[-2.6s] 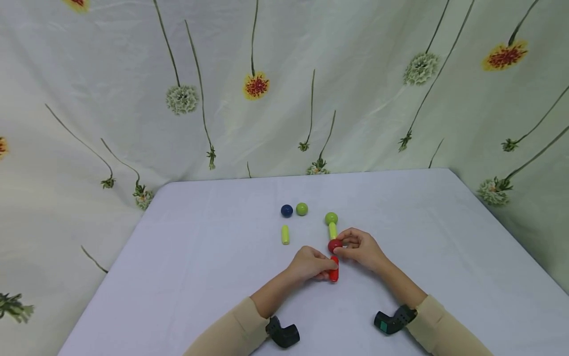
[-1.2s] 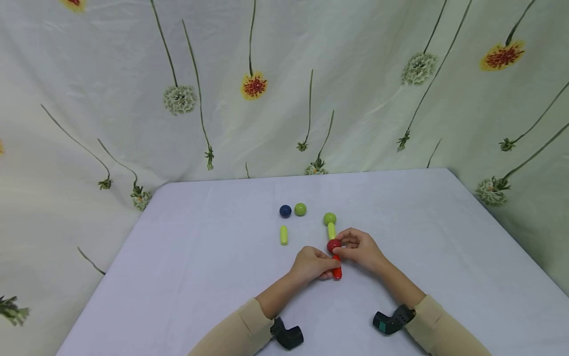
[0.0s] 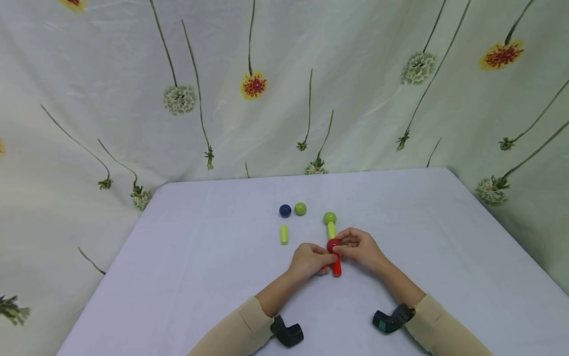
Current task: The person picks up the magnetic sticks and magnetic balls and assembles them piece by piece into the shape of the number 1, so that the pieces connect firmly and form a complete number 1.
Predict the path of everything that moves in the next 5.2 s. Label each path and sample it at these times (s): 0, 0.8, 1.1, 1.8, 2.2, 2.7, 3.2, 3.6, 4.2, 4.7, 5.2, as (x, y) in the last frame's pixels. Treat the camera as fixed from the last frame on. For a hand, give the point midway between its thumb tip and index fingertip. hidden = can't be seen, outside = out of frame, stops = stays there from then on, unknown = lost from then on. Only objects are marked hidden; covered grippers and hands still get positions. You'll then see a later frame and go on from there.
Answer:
left hand: (323, 258) (322, 256) (322, 251) (322, 247) (323, 248) (321, 249) (302, 226) (286, 207) (289, 200) (291, 205) (292, 206)

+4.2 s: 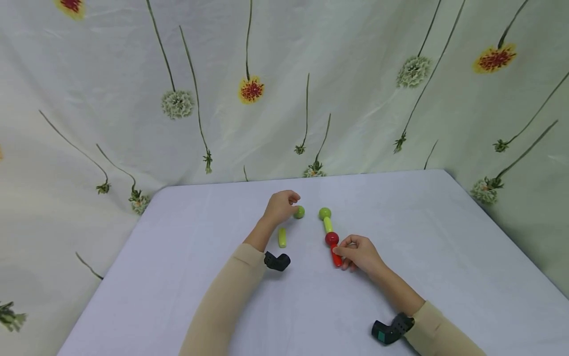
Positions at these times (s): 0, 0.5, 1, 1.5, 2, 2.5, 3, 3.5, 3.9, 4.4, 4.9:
red magnetic stick: (336, 257) (336, 257) (336, 257) (336, 256) (334, 254) (333, 251) (333, 249) stops
green magnetic ball: (299, 213) (299, 211) (299, 210) (304, 225) (313, 247) (320, 260) (328, 263) (333, 265) stops
left hand: (287, 203) (290, 208) (291, 209) (295, 225) (305, 247) (314, 260) (319, 263) (323, 265) (324, 264) (324, 263) (321, 254)

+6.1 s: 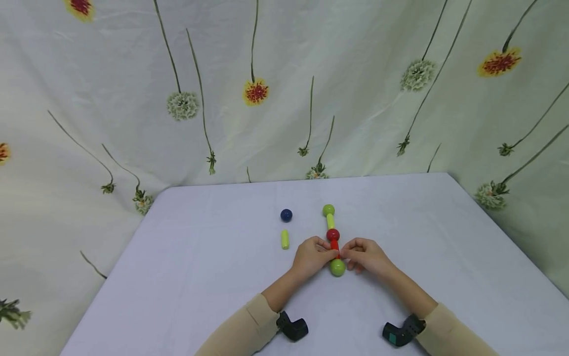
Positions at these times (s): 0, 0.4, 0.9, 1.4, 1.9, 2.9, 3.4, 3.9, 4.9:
yellow-green magnetic stick: (285, 239) (285, 239) (285, 239) (285, 239) (285, 239) (285, 239) (287, 240) (294, 249) (322, 272)
left hand: (322, 251) (322, 251) (322, 250) (321, 251) (312, 246) (272, 232) (275, 237) (284, 244) (311, 266)
right hand: (330, 251) (329, 258) (328, 264) (326, 265) (326, 264) (326, 257) stops

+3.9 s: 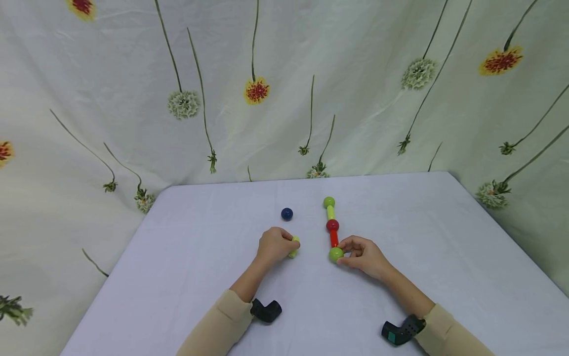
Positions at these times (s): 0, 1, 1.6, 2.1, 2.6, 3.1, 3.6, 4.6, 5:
yellow-green magnetic stick: (294, 247) (323, 270) (334, 274) (338, 275) stops
left hand: (284, 242) (312, 265) (322, 269) (325, 270) (326, 270) (327, 269) (326, 267) (319, 257) (323, 247)

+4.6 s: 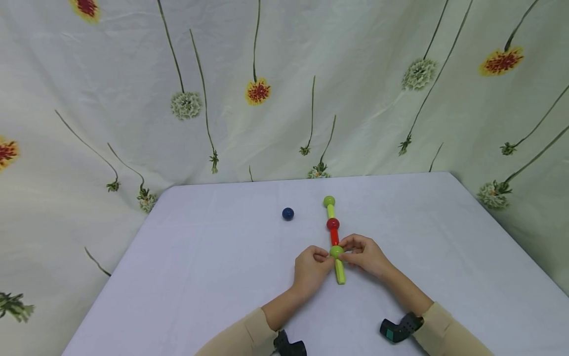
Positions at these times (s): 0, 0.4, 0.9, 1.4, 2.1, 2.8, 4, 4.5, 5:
left hand: (320, 257) (324, 246) (325, 247) (324, 248) (324, 248) (324, 248) (274, 208) (279, 211) (283, 215)

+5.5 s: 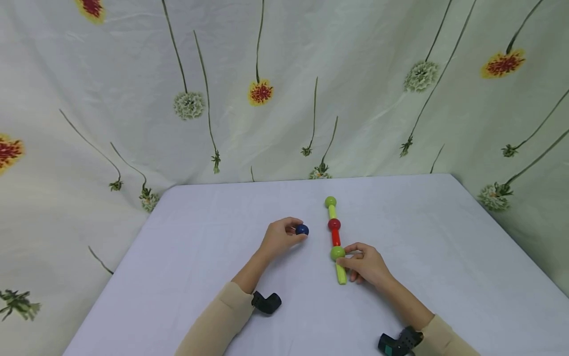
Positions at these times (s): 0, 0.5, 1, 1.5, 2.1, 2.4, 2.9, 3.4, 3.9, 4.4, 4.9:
dark blue magnetic ball: (302, 230) (314, 248) (326, 269) (337, 287) (341, 294) (342, 293) stops
left hand: (294, 230) (307, 247) (319, 270) (329, 288) (333, 295) (333, 294) stops

